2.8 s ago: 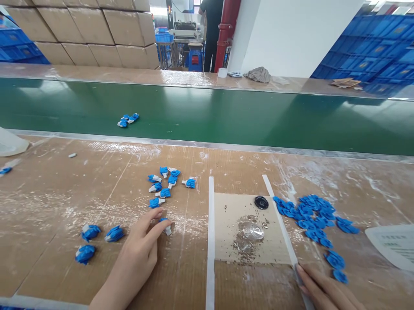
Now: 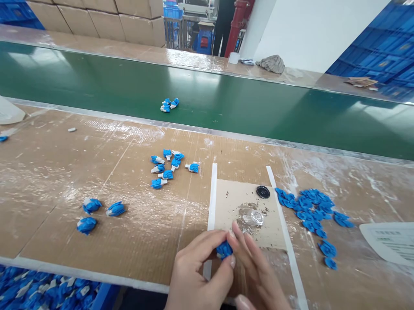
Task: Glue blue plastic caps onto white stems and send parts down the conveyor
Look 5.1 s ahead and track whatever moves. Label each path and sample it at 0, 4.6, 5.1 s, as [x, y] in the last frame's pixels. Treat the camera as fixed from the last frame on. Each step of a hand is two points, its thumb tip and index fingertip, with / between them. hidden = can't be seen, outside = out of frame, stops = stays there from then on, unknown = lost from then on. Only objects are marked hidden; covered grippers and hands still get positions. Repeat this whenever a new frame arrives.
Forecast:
blue plastic cap: hidden [284, 196] [288, 223]
left hand: [227, 255]/[234, 231] [158, 186]/[155, 176] [160, 190]/[165, 182]
right hand: [243, 283]/[248, 237] [291, 203]/[279, 195] [289, 224]/[283, 219]

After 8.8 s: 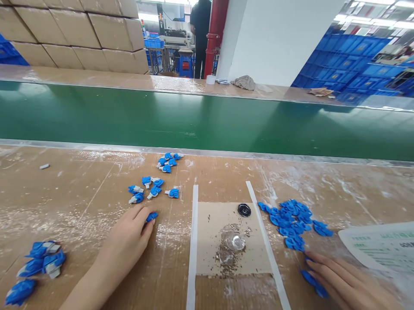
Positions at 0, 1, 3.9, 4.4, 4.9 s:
blue and white stem part: [151, 216] [103, 227] stops
blue and white stem part: hidden [219, 268] [112, 232] stops
blue and white stem part: [173, 193] [173, 193] [207, 279] [224, 283] [202, 280]
blue plastic cap: [309, 276] [239, 264] hidden hidden hidden
blue plastic cap: hidden hidden [237, 250] [241, 283] hidden
left hand: [152, 220]/[155, 217] [217, 268]/[216, 249] [214, 280]/[211, 265] [231, 287]/[225, 263] [210, 279]/[207, 264]
right hand: [326, 282]/[308, 269] [245, 273]/[249, 238] [245, 259]/[241, 235] [248, 298]/[250, 257] outside/[232, 284]

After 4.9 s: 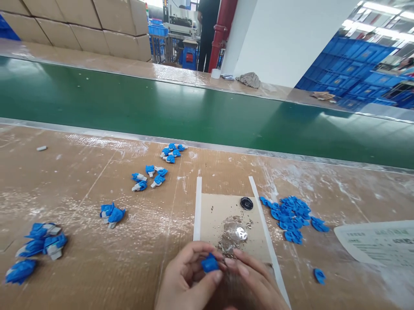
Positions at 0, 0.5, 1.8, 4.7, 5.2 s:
blue and white stem part: [210, 263] hidden [95, 210] stops
blue and white stem part: [140, 186] [140, 186] [209, 246] [116, 217] [116, 210]
left hand: [214, 264]/[210, 250] [120, 218]/[125, 206] [204, 244]/[203, 234] [126, 226]/[130, 217] [135, 183]/[145, 182]
right hand: [234, 296]/[238, 268] [293, 245]/[288, 235] [288, 258]/[276, 248] unknown

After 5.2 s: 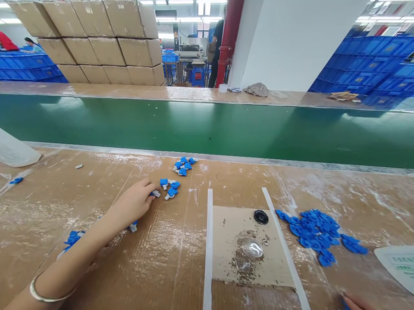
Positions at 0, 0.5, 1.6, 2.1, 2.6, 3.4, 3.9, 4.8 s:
blue and white stem part: [155, 193] [158, 196] [251, 287] [249, 284] [175, 243] [151, 228] [137, 218] [137, 218]
blue and white stem part: [171, 193] [171, 193] [171, 193] [171, 193] [171, 193] [187, 220] [202, 248] [242, 274]
blue plastic cap: hidden [320, 285] [270, 283] [250, 289] hidden hidden hidden hidden
blue plastic cap: hidden hidden hidden hidden [319, 237] [296, 227] [305, 235] [264, 277]
left hand: [152, 194]/[162, 193] [161, 196]/[162, 195] [250, 281]/[244, 261] [248, 281]/[244, 266] [171, 246]/[172, 233] [175, 194]/[176, 197] [203, 242]/[203, 233] [243, 272]/[233, 251]

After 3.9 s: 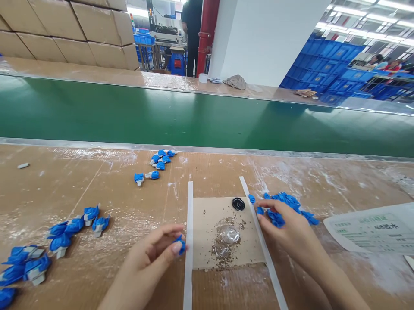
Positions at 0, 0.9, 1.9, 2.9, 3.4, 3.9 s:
blue and white stem part: [180, 245] [218, 266] [143, 244] [119, 232] [106, 225] [106, 225]
blue and white stem part: [139, 178] [139, 178] [139, 178] [145, 204] [199, 249] [225, 270]
blue plastic cap: [275, 218] [239, 264] hidden hidden hidden hidden
blue plastic cap: [252, 199] [252, 199] [251, 198] [253, 222] [232, 243] [238, 270]
left hand: [181, 239]/[183, 229] [219, 263]/[211, 243] [150, 255]/[156, 246] [151, 208]/[148, 200] [202, 253]/[196, 240] [232, 278]/[220, 248]
right hand: [262, 214]/[257, 208] [245, 274]/[247, 247] [256, 202]/[251, 196] [256, 226]/[250, 214] [240, 251]/[234, 238] [245, 282]/[242, 250]

